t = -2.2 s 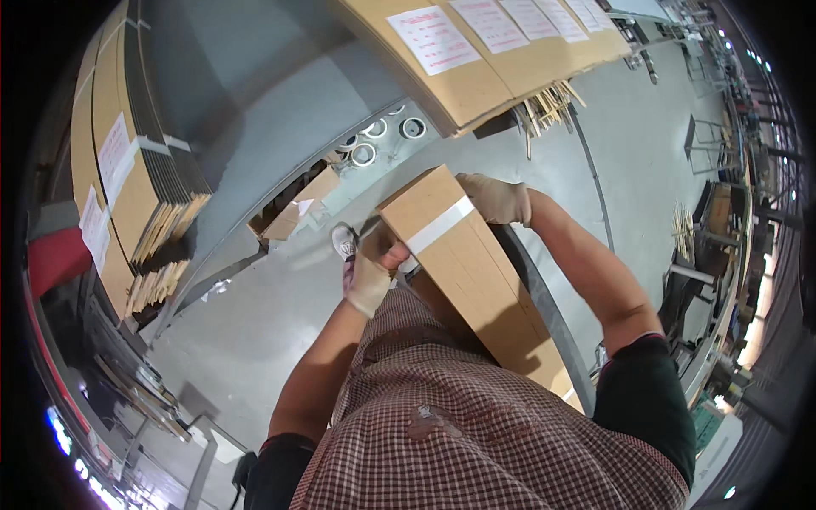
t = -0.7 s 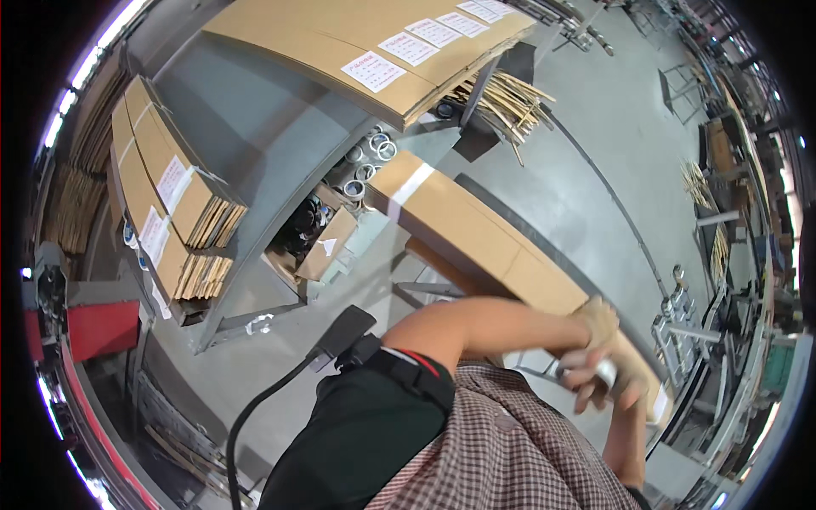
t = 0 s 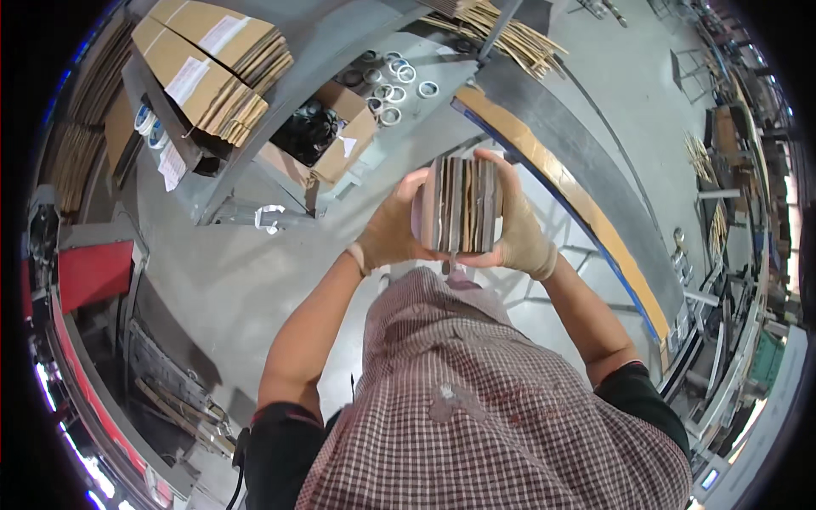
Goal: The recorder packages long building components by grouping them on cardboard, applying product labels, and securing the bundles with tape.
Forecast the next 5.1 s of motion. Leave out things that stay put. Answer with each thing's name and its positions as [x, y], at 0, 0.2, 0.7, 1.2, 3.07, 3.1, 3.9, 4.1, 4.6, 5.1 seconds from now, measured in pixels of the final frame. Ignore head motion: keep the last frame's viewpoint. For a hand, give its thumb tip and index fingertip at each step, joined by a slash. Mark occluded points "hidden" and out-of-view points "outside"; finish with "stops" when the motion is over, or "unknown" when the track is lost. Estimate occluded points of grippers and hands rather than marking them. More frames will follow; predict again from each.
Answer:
long cardboard-wrapped bundle with label: [459, 204] [440, 217] [381, 228] outside outside stops
long cardboard-wrapped bundle with label: outside outside outside outside [397, 5] [392, 5] outside outside [474, 41] [482, 51]
roll of white tape: [605, 176] [588, 159] [529, 109] hidden hidden hidden [495, 33] [506, 37] [530, 46] [518, 40]
left hand: [453, 258]/[451, 168] [426, 267]/[412, 203] [280, 270]/[295, 249] [260, 31]/[242, 28] [456, 71]/[453, 79] [461, 69]/[456, 75] [510, 47]/[491, 21] [509, 43]/[488, 12] [485, 61]/[480, 69] [469, 65]/[467, 75]
right hand: [468, 267]/[495, 149] [442, 279]/[445, 165] [614, 127]/[502, 123] [383, 40]/[364, 15] [500, 52]/[489, 51] [493, 56]/[482, 56] [512, 27]/[502, 25] [498, 42]/[496, 48] [535, 61]/[519, 53] [504, 44]/[491, 42]

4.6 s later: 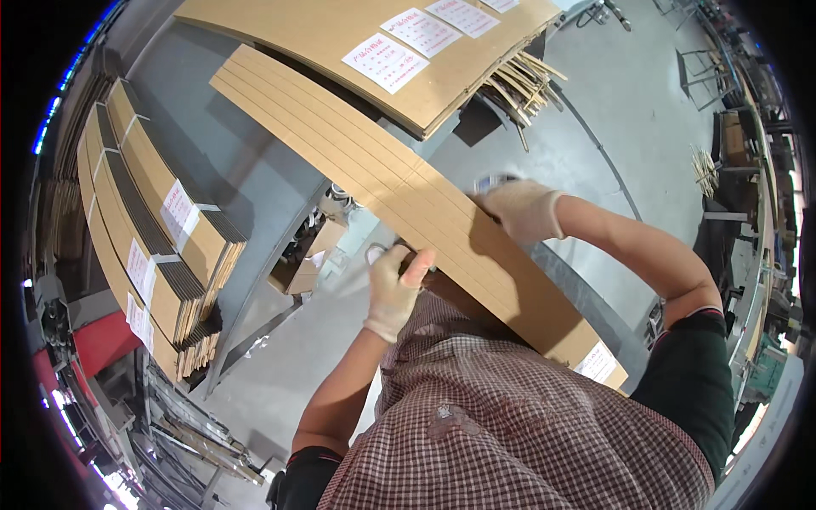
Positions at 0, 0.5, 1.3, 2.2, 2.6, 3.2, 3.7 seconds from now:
long cardboard-wrapped bundle with label: [414, 204] [428, 208] [410, 208] [504, 283] [512, 279] [501, 291] [534, 299]
roll of white tape: [498, 187] [478, 194] [436, 209] [446, 229] [441, 225] [435, 219] hidden
left hand: [426, 251]/[420, 261] [409, 243]/[412, 242] [454, 219]/[424, 192] [437, 266]/[417, 255] [418, 246]/[423, 231] [443, 240]/[433, 221] [483, 231]/[468, 203]
right hand: [501, 222]/[482, 199] [463, 184]/[446, 176] [456, 205]/[442, 184] [446, 275]/[403, 247] [447, 205]/[430, 199] [434, 253]/[408, 213] [467, 171]/[465, 169]

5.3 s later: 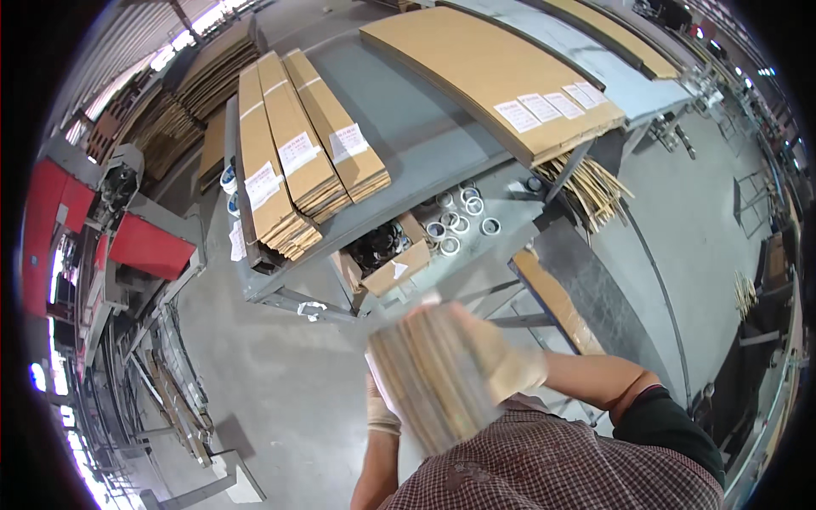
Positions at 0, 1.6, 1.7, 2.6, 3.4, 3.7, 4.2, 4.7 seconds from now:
long cardboard-wrapped bundle with label: [427, 376] [306, 120] stops
long cardboard-wrapped bundle with label: [449, 74] [449, 74] [449, 74] [449, 74] [492, 134] [499, 127] [543, 188] [551, 200]
roll of white tape: hidden hidden hidden [595, 154] [574, 181] [582, 187] [597, 197] [587, 190]
left hand: [412, 371]/[390, 346] [505, 136]/[476, 150] [506, 134]/[477, 149] [530, 212]/[530, 219] [574, 196]/[562, 175] [576, 195]/[561, 165] [549, 209]/[541, 215] [528, 214]/[530, 223]
right hand: [468, 426]/[416, 317] [619, 273]/[623, 299] [620, 270]/[625, 295] [582, 181]/[572, 182] [579, 171]/[563, 156] [571, 190]/[568, 192] [596, 211]/[581, 204] [570, 194]/[560, 190]

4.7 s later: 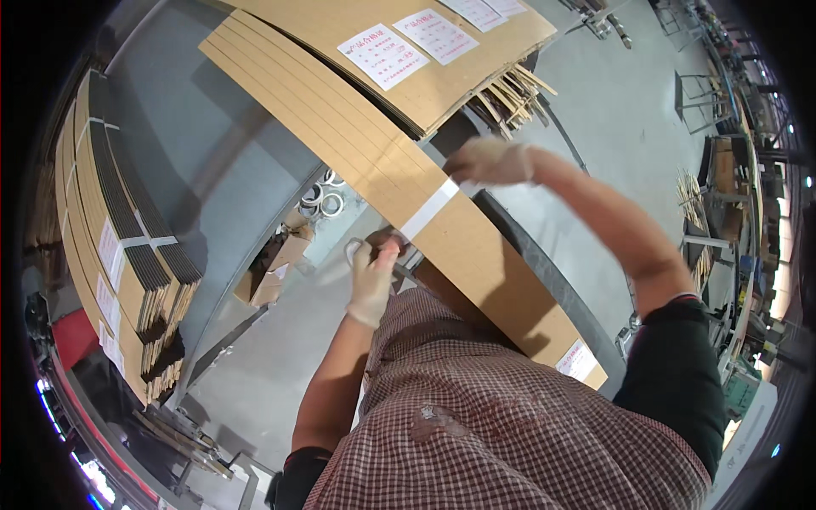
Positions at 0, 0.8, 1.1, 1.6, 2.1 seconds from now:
long cardboard-wrapped bundle with label: [421, 201] [412, 200] [426, 205] [513, 291] [503, 278]
roll of white tape: [478, 195] [437, 205] [459, 187] [493, 159] hidden
left hand: [387, 237]/[395, 240] [462, 220]/[434, 185] [398, 209]/[372, 192] [423, 260]/[407, 259] [412, 233]/[414, 226]
right hand: [452, 185]/[436, 175] [464, 197]/[448, 179] [451, 171]/[443, 173] [480, 217]/[466, 206] [449, 194]/[436, 182]

